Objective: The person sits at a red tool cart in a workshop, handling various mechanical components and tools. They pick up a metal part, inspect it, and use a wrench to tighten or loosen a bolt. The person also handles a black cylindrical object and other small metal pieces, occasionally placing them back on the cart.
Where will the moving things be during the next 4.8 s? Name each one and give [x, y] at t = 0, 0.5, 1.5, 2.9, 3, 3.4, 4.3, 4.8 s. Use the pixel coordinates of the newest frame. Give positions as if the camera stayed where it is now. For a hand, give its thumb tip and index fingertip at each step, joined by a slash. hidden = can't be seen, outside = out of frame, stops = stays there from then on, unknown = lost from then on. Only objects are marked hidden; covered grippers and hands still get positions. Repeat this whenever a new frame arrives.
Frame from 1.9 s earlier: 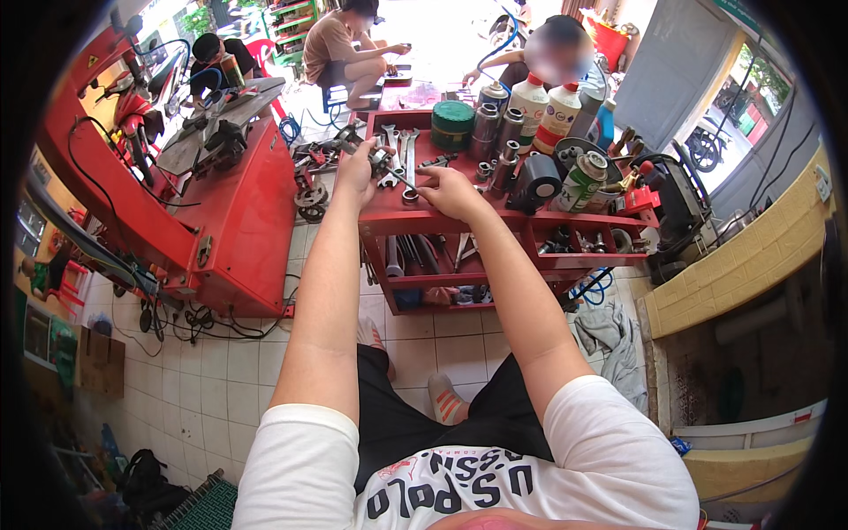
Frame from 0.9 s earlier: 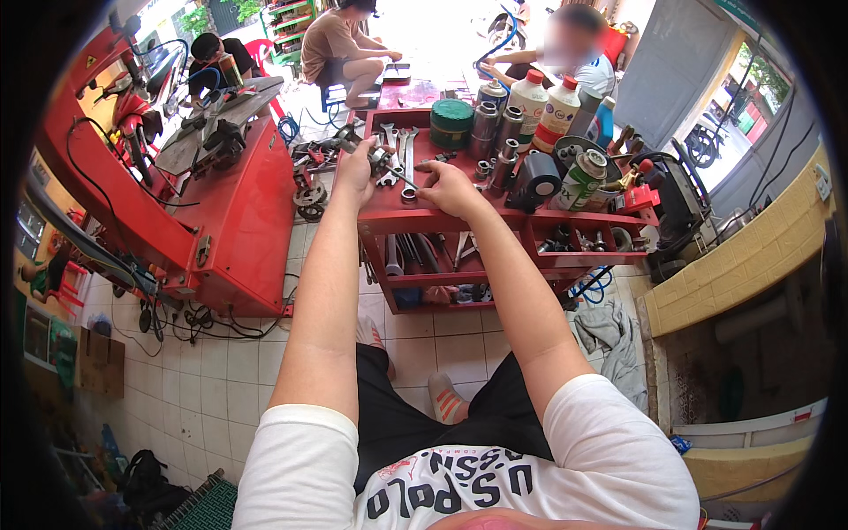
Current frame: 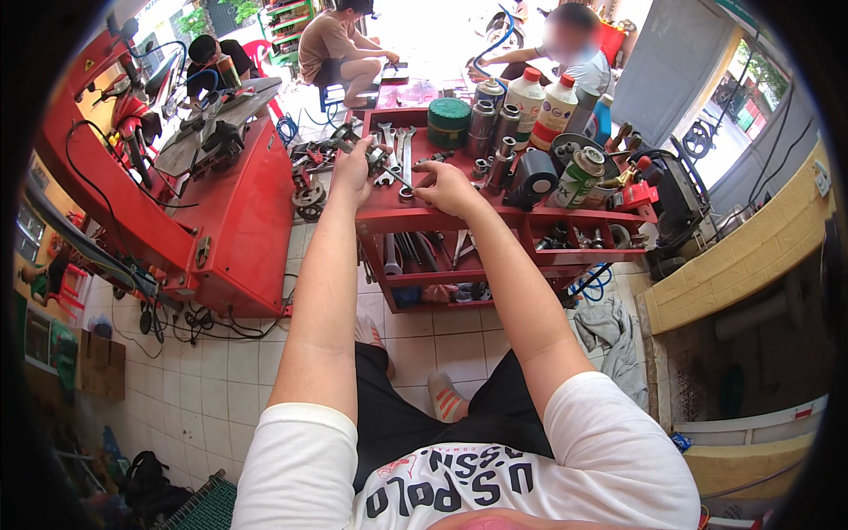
long thin metal rod: [401, 180] [403, 179] [413, 167] stops
left hand: [369, 138]/[374, 143] [371, 143]/[377, 145] [386, 140]/[386, 143] stops
right hand: [416, 193]/[414, 171] [417, 190]/[419, 165] [415, 177]/[419, 183] [415, 176]/[418, 188] [415, 175]/[417, 188] [413, 179]/[420, 186] [421, 170]/[418, 171] [424, 172]/[422, 170]

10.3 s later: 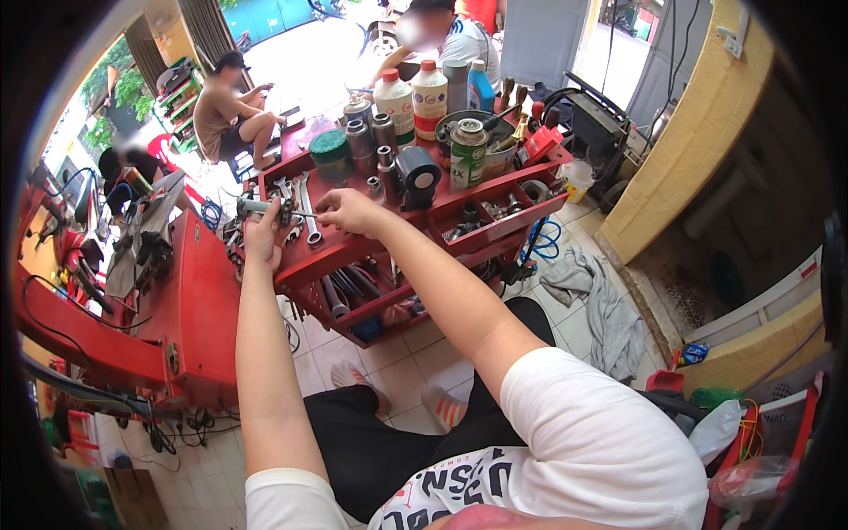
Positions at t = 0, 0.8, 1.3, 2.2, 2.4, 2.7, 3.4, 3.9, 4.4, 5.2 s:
right hand: [316, 222]/[315, 213] [314, 224]/[315, 212] [314, 214]/[319, 204] [426, 200]/[442, 181] [422, 196]/[440, 176] [424, 195]/[446, 175] stops

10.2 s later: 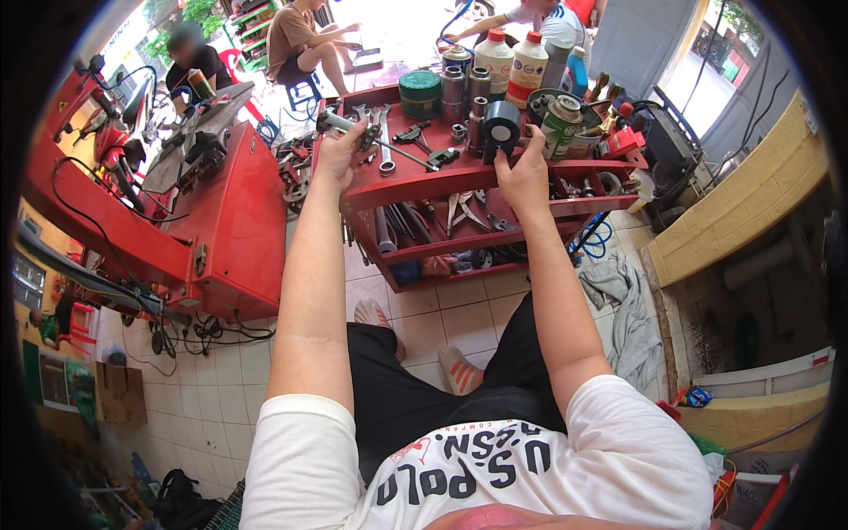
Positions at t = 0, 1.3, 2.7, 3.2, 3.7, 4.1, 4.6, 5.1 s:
silver cylindrical metal part with flanges: [342, 125] [331, 127] [324, 136] [325, 136] [324, 134] [323, 134] stops
long thin metal rod: [403, 154] [392, 134] [385, 133] [386, 132] [388, 133] [387, 134] [377, 128] [382, 134]
left hand: [363, 122]/[362, 124] [340, 115]/[351, 118] [333, 122]/[343, 124] [335, 121]/[344, 123] [335, 121]/[344, 123] [335, 121]/[344, 123] [326, 124]/[331, 123] [331, 126]/[328, 127]
right hand: [502, 150]/[530, 124] [411, 146]/[413, 129] [419, 132]/[419, 138] [417, 130]/[426, 130] [433, 133]/[456, 118] [436, 134]/[460, 119] [407, 122]/[405, 124] [410, 127]/[411, 133]

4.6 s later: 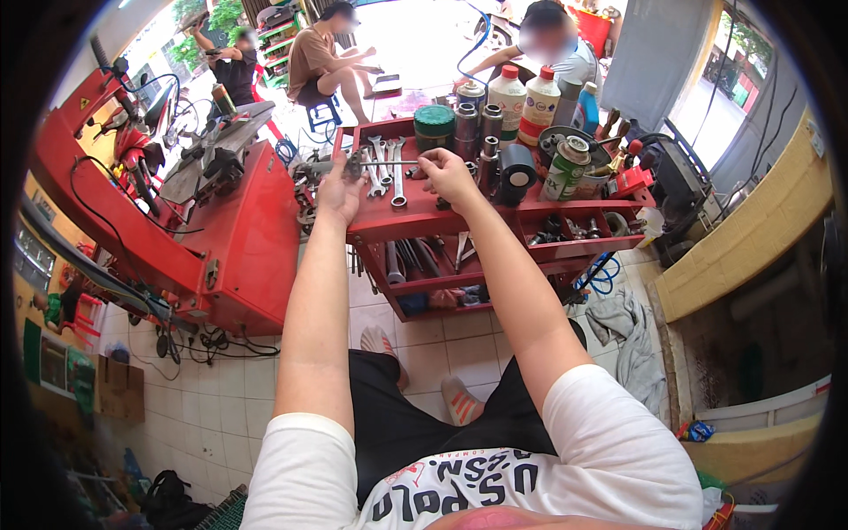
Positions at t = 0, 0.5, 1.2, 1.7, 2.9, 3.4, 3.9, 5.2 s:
right hand: [422, 157]/[420, 159] [425, 162]/[426, 168] [427, 158]/[423, 175] [425, 161]/[422, 176] [426, 159]/[421, 176] [425, 159]/[422, 176] [424, 162]/[423, 177] [426, 160]/[424, 186]

